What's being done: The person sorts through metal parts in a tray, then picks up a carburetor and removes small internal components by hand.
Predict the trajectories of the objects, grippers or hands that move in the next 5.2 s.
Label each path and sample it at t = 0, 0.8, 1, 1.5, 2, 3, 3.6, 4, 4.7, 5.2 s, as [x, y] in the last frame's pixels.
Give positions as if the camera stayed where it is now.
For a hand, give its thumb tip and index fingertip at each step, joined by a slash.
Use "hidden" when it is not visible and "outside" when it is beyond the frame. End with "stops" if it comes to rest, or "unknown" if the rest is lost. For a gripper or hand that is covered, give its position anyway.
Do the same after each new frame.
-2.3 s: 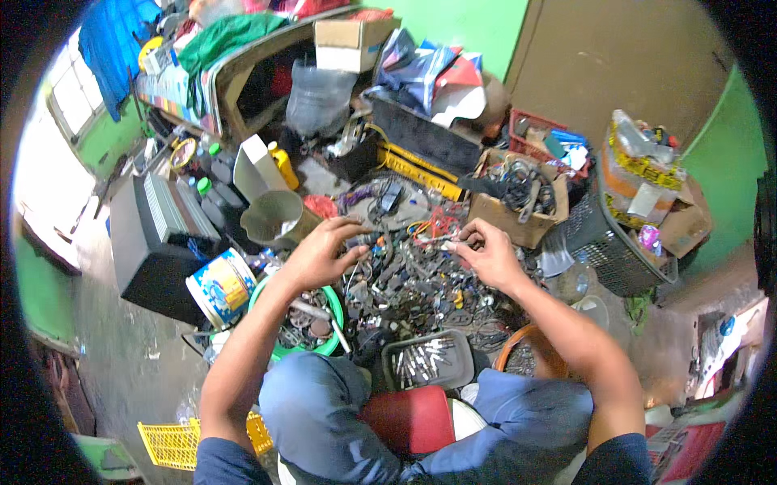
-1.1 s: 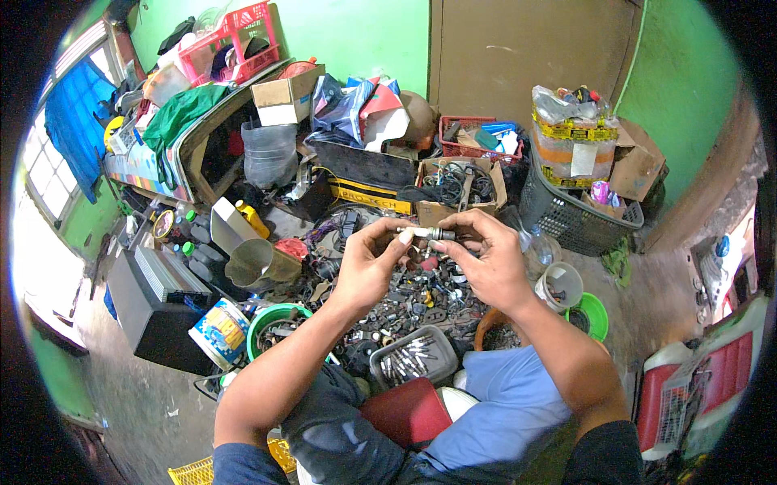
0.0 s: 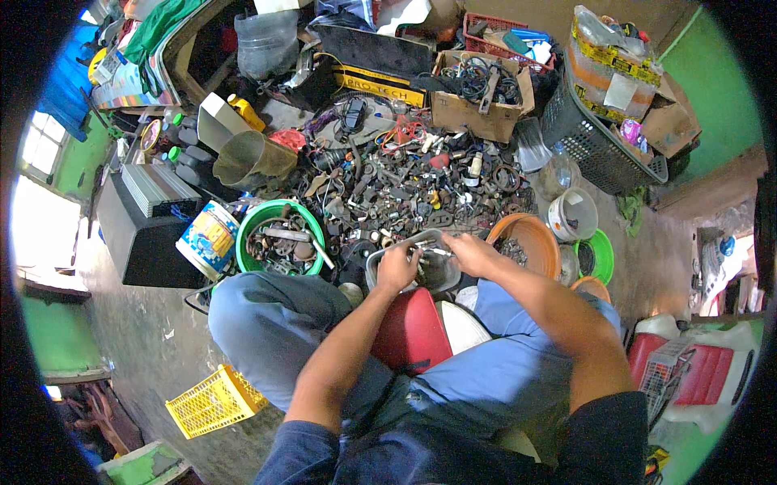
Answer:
white and silver spark plug: hidden hidden hidden hidden [391, 215] [384, 201] [445, 253] [443, 258] hidden hidden
left hand: [422, 252]/[413, 244] [426, 279]/[422, 260] [427, 279]/[423, 259] [412, 257]/[408, 248] [364, 227]/[358, 221] [372, 228]/[370, 224] [423, 263]/[419, 262] [432, 278]/[429, 256] [429, 280]/[424, 257] [429, 280]/[423, 258]
right hand: [454, 259]/[449, 242] [449, 262]/[447, 256] [447, 260]/[445, 251] [438, 245]/[439, 237] [388, 217]/[387, 212] [381, 209]/[387, 205] [444, 262]/[449, 255] [449, 267]/[449, 260] [444, 264]/[443, 259] [449, 266]/[451, 259]

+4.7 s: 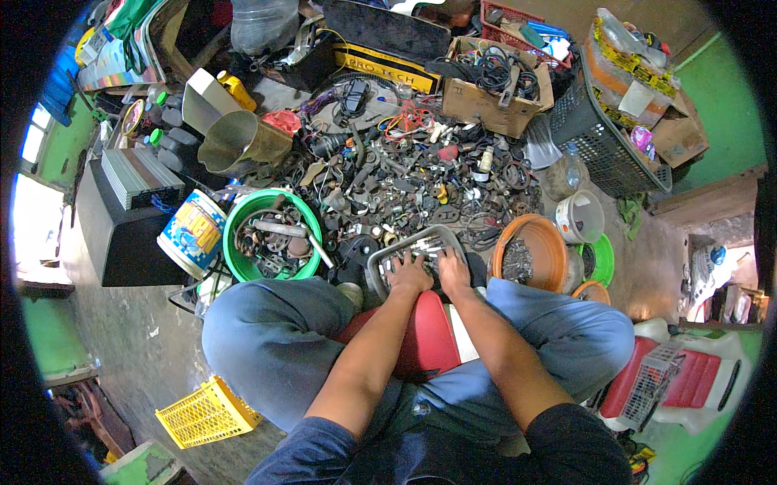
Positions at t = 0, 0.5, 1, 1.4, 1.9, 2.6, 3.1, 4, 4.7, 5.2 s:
left hand: [428, 279]/[421, 254] [427, 279]/[420, 255] [429, 277]/[423, 257] [429, 278]/[418, 249] [428, 280]/[417, 252] [427, 276]/[415, 252] [407, 231]/[403, 231] [323, 201]/[334, 198] [309, 213]/[330, 205] [314, 211]/[332, 205]
right hand: [442, 262]/[441, 256] [448, 264]/[450, 256] [446, 265]/[448, 259] [446, 265]/[452, 257] [445, 263]/[449, 249] [441, 264]/[444, 246] [444, 238]/[441, 233] [357, 207]/[359, 201] [351, 203]/[359, 204] [356, 202]/[361, 209]

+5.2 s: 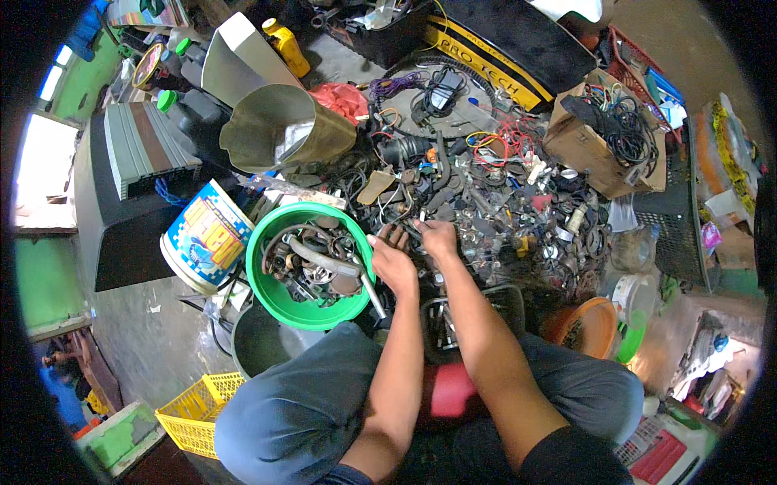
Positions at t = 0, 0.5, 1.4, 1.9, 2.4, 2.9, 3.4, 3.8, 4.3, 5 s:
white and silver spark plug: [414, 224] [447, 232] [509, 298] [490, 294] hidden hidden hidden hidden hidden hidden
left hand: [369, 236]/[390, 225] [422, 238]/[422, 235] [449, 293]/[445, 287] [459, 306]/[455, 297] [450, 308]/[449, 300] [450, 305]/[449, 296] [448, 307]/[452, 300] [451, 310]/[453, 302] [450, 306]/[455, 301] [466, 308]/[461, 300]
right hand: [417, 221]/[420, 229] [457, 240]/[453, 242] [512, 289]/[509, 281] [496, 301]/[501, 291] [487, 319]/[490, 311] [490, 315]/[488, 312] [482, 317]/[487, 312] [481, 317]/[487, 310] [488, 305]/[492, 300] [501, 322]/[504, 316]

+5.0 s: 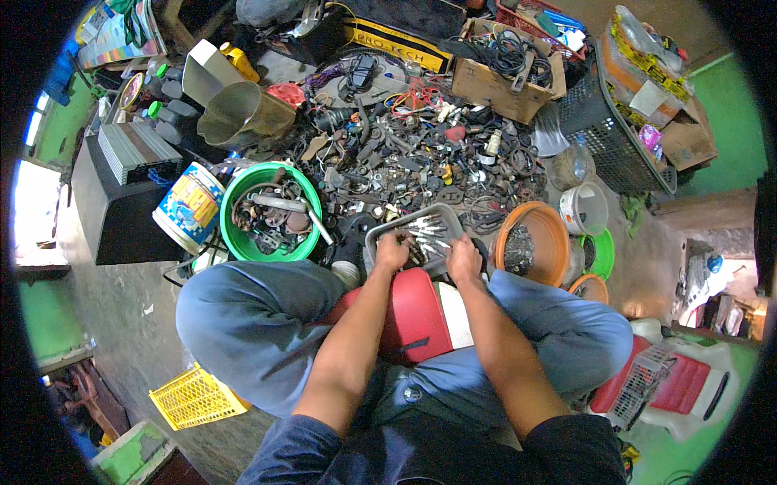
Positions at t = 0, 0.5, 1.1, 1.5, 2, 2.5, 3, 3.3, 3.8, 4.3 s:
left hand: [411, 240]/[406, 236] [414, 245]/[416, 241] [418, 240]/[416, 233] [416, 248]/[414, 241] [423, 253]/[416, 239] [425, 255]/[416, 239] [422, 254]/[413, 239] stops
right hand: [449, 250]/[451, 245] [451, 248]/[451, 245] [421, 251]/[426, 241] [440, 241]/[448, 232] [445, 249]/[447, 240] [445, 251]/[441, 239] [442, 248]/[443, 238] [439, 246]/[439, 242] [436, 251]/[434, 235] [431, 260]/[424, 238]

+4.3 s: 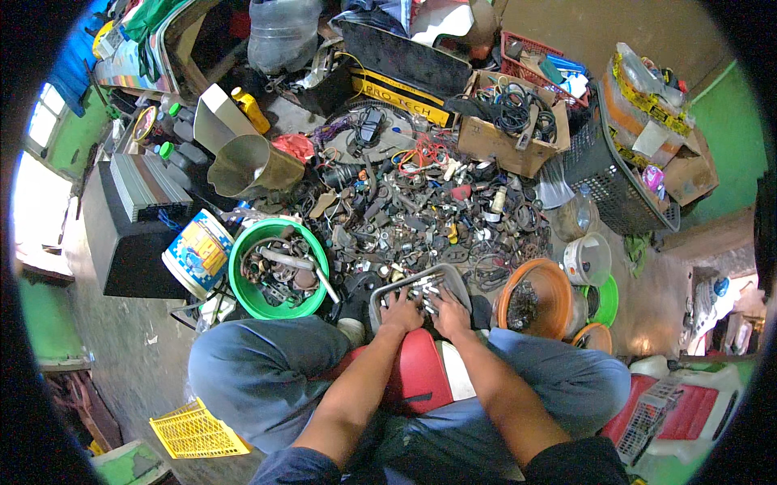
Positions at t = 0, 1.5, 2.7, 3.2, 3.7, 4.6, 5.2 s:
gray plastic tray of spark plugs: [420, 297] [426, 287] [356, 216] [336, 190] stops
left hand: [424, 314]/[421, 296] [382, 280]/[377, 271] [298, 227]/[301, 222] [304, 195]/[305, 197] [344, 216]/[337, 213] [413, 276]/[395, 271] [418, 272]/[411, 268]
right hand: [437, 316]/[431, 294] [474, 290]/[479, 280] [416, 209]/[415, 193] [381, 179]/[380, 162] [461, 197]/[457, 191] [447, 266]/[464, 246] [437, 262]/[444, 260]

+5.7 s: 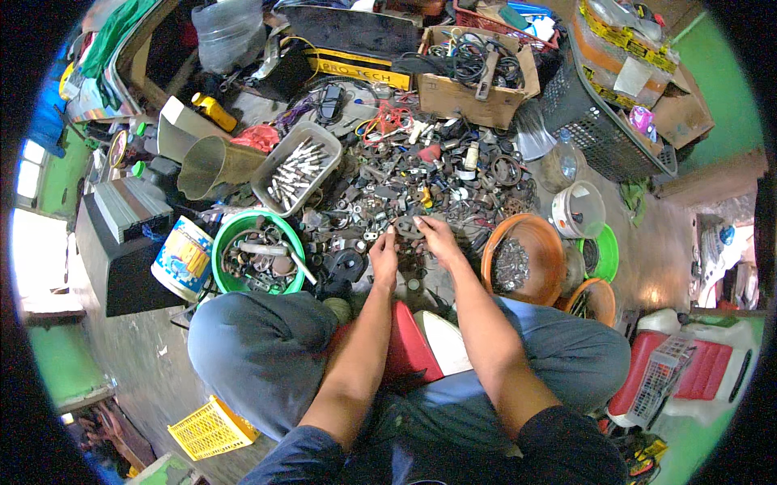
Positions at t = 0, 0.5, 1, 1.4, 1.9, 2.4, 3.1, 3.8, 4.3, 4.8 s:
flat rusty metal plate: [406, 227] [371, 233] [283, 265] [297, 277] [280, 290] stops
small silver metal part: hidden hidden hidden hidden hidden hidden hidden [393, 240] [392, 226] [393, 223]
left hand: [392, 228]/[399, 231] [361, 237]/[362, 237] [273, 271]/[270, 271] [283, 283]/[278, 282] [342, 250]/[339, 242] [392, 248]/[383, 241] [361, 261]/[342, 248] [360, 259]/[358, 250] [383, 236]/[384, 237] [390, 238]/[387, 236]
right hand: [418, 220]/[414, 222] [381, 228]/[378, 222] [291, 258]/[297, 253] [301, 274]/[300, 268] [391, 220]/[389, 214] [422, 222]/[419, 217] [365, 247]/[357, 223] [393, 243]/[393, 236] [392, 229]/[391, 226] [394, 225]/[396, 221]

